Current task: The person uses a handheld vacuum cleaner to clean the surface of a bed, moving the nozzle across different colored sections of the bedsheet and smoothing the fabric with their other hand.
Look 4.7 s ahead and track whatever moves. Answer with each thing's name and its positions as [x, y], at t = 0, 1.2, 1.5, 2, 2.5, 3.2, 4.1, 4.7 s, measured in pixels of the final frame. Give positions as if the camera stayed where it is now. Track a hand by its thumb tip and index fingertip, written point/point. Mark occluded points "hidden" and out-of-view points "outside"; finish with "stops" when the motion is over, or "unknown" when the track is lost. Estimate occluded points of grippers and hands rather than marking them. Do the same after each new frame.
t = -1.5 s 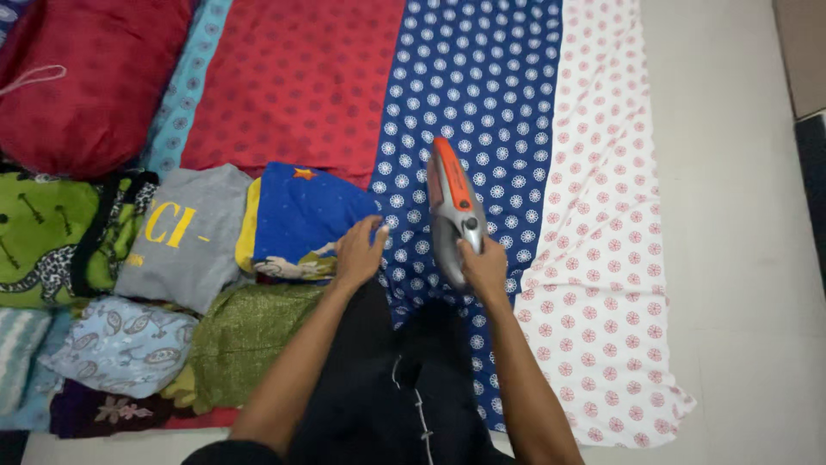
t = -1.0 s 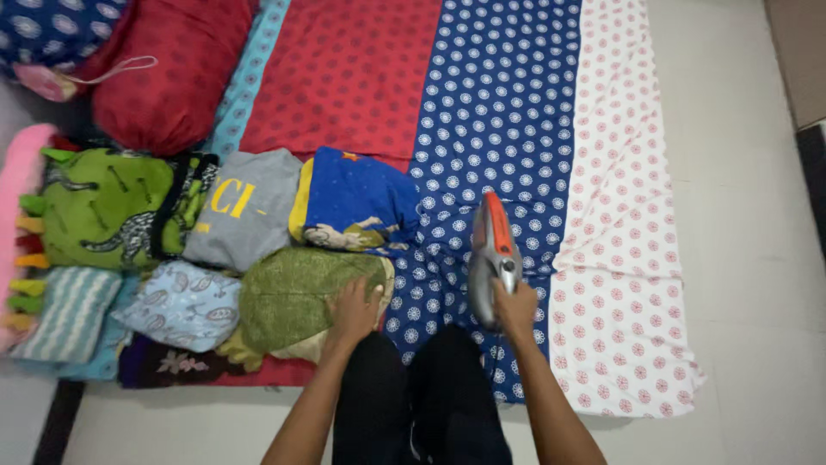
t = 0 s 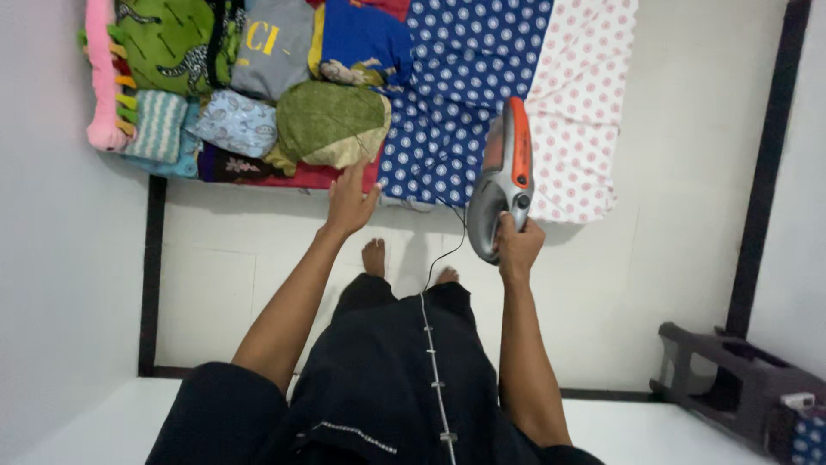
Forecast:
grey and orange handheld vacuum: [503, 178] [563, 196] [551, 165] [550, 67] [551, 0] [518, 1] [503, 18] [560, 40]
blue, white and red patterned bedsheet: [445, 97] [445, 97] [445, 97] [445, 97] [445, 97] [443, 8] [437, 36] [465, 44]
left hand: [378, 188]/[364, 158] [403, 203]/[398, 172] [406, 189]/[398, 159] [443, 109]/[438, 79] [462, 83]/[447, 49] [466, 115]/[462, 114] [430, 138]/[429, 121] [485, 139]/[478, 121]
right hand: [505, 213]/[502, 227] [560, 230]/[557, 241] [552, 203]/[552, 212] [551, 91]/[549, 104] [548, 21]/[547, 33] [520, 31]/[523, 45] [509, 53]/[511, 62] [560, 74]/[559, 84]

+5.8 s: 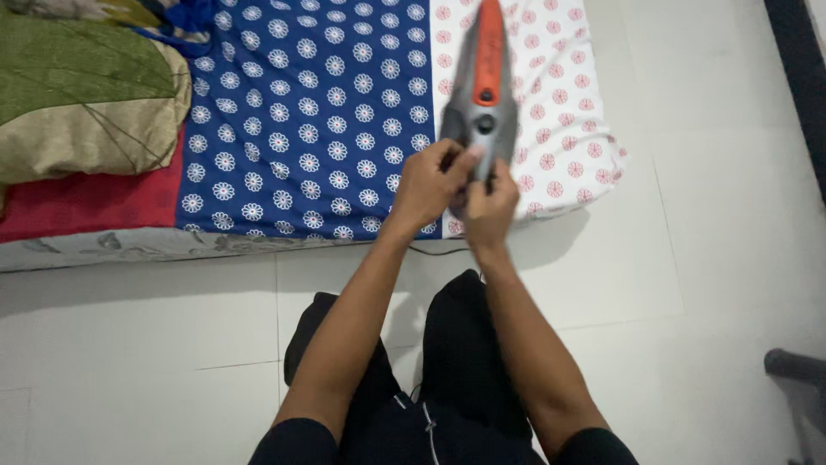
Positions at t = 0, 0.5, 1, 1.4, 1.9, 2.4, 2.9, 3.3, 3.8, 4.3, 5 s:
grey and orange handheld vacuum: [483, 103] [416, 102] [469, 128] [466, 123] [458, 121] [456, 124] [434, 115] [442, 125] [453, 125] [514, 147] [518, 154]
blue, white and red patterned bedsheet: [348, 123] [348, 123] [359, 140] [350, 142] [349, 122] [363, 122] [357, 124] [357, 126] [357, 126] [357, 126] [361, 136]
left hand: [473, 155]/[461, 169] [433, 158]/[427, 158] [468, 166]/[460, 164] [463, 161]/[458, 168] [455, 158]/[452, 167] [455, 161]/[451, 170] [444, 151]/[440, 163] [445, 158]/[450, 173] [482, 174]/[476, 161] [444, 169]/[434, 172] [334, 230]/[325, 192]
right hand: [481, 170]/[470, 166] [543, 173]/[522, 171] [552, 186]/[549, 209] [556, 212]/[540, 229] [591, 199]/[592, 197] [586, 183]/[614, 175] [471, 206]/[469, 203] [482, 186]/[480, 182] [504, 140]/[476, 154] [543, 155]/[530, 169] [567, 171]/[546, 195]

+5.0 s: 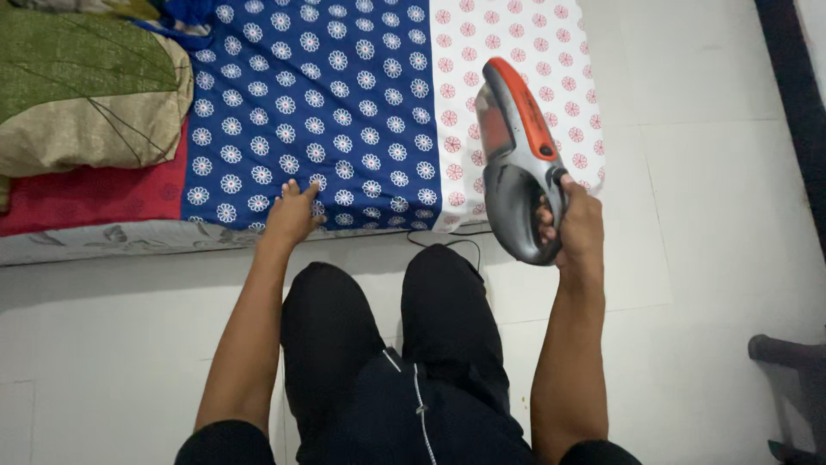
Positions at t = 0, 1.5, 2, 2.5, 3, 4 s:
grey and orange handheld vacuum: [519, 158] [498, 93] outside [400, 37] [498, 48] [572, 84]
blue, white and red patterned bedsheet: [355, 123] [351, 97] [351, 97] [316, 80] [311, 74] [290, 59]
left hand: [323, 221]/[314, 181] [310, 210]/[289, 131] [269, 190]/[254, 104] [261, 174]/[258, 145] [238, 175]/[235, 175] [244, 181]/[239, 185]
right hand: [569, 179]/[545, 203] [547, 113]/[522, 144] outside [411, 46]/[437, 79] [493, 58]/[519, 98] [570, 89]/[592, 125]

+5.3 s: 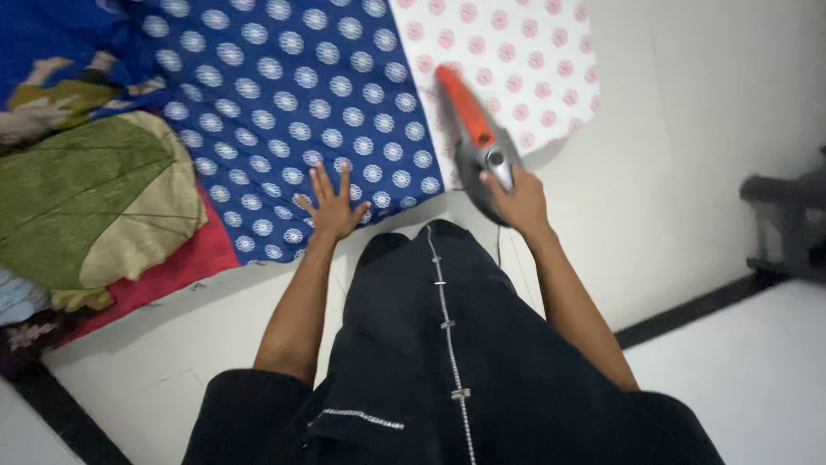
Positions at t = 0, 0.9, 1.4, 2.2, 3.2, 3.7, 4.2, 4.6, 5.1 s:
grey and orange handheld vacuum: [479, 145] [507, 106] [406, 126] [427, 144] [496, 98] [441, 145] [415, 122] [359, 145] [465, 50]
blue, white and red patterned bedsheet: [329, 123] [321, 81] [311, 77] [345, 78] [332, 76] [328, 78] stops
left hand: [371, 204]/[343, 164] [354, 202]/[348, 190] [351, 198]/[345, 197] [356, 203]/[354, 196] [367, 206]/[359, 200] [358, 207]/[357, 201] [341, 203]/[307, 172] [342, 197]/[312, 175] [345, 200]/[313, 175]
right hand: [484, 178]/[504, 184] [502, 124]/[522, 133] [423, 124]/[443, 132] [442, 164]/[461, 164] [485, 124]/[510, 103] [473, 151]/[482, 162] [416, 144]/[431, 135] [372, 167]/[390, 150] [465, 65]/[487, 66]

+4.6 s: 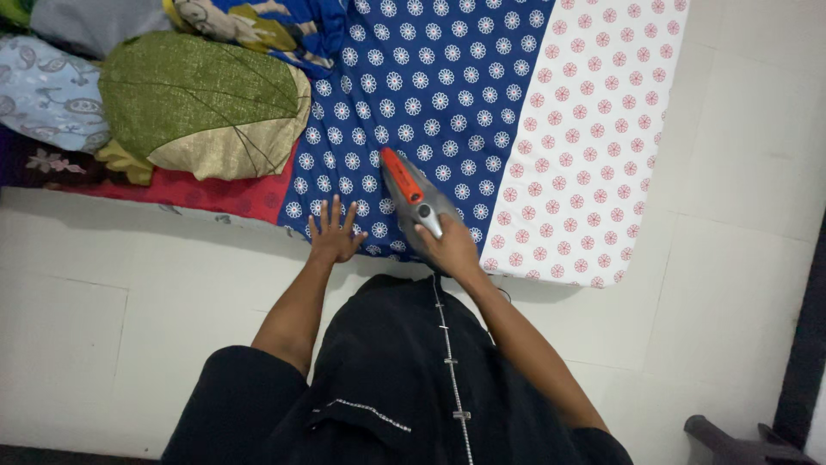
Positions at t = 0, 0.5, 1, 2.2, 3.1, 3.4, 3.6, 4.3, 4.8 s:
grey and orange handheld vacuum: [417, 204] [529, 188] [459, 221] [507, 192] [544, 178] [541, 179] [540, 176] [524, 167] [512, 176]
blue, white and red patterned bedsheet: [432, 139] [432, 139] [432, 139] [432, 139] [432, 139] [454, 87] [449, 91] stops
left hand: [367, 233]/[354, 202] [367, 237]/[356, 202] [369, 237]/[357, 204] [469, 193]/[468, 202] [413, 203]/[428, 160] [415, 184]/[414, 172] [413, 185]/[411, 174] [412, 213]/[442, 164] [420, 213]/[447, 162]
right hand: [417, 226]/[435, 222] [525, 198]/[538, 208] [467, 225]/[473, 233] [495, 218]/[513, 187] [549, 194]/[567, 200] [540, 194]/[550, 203] [537, 192]/[549, 203] [514, 181]/[527, 197] [525, 195]/[524, 203]

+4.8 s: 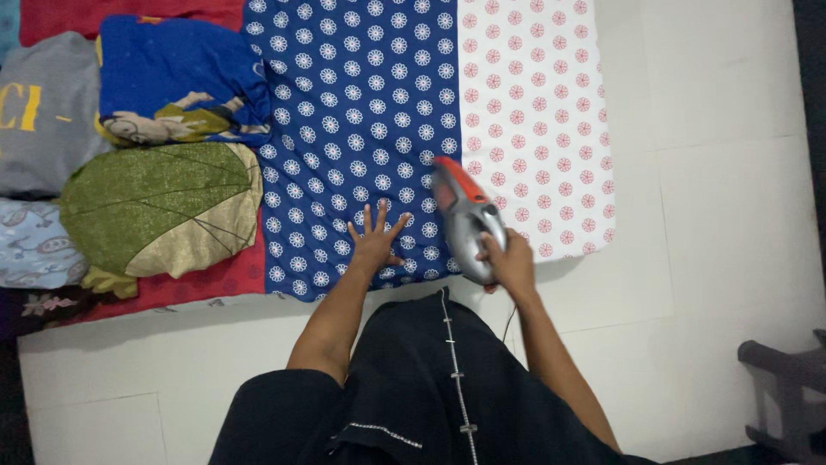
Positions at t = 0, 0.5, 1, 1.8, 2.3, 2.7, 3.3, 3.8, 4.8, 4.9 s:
grey and orange handheld vacuum: [466, 217] [486, 211] [479, 236] [488, 229] [484, 232] [441, 219] [445, 223] [457, 251] [376, 269] [381, 255]
left hand: [402, 267]/[409, 213] [382, 236]/[387, 225] [379, 240]/[380, 235] [374, 253]/[381, 238] [381, 242]/[384, 238] [384, 245]/[386, 242] [379, 241]/[381, 239] [370, 278]/[360, 250] [335, 284]/[294, 272] [333, 283]/[290, 275]
right hand: [483, 232]/[487, 236] [482, 235]/[499, 235] [499, 252]/[505, 258] [511, 231]/[520, 240] [495, 235]/[513, 228] [454, 221]/[473, 225] [453, 230]/[475, 231] [462, 271]/[480, 266] [391, 275]/[412, 264] [391, 262]/[413, 253]

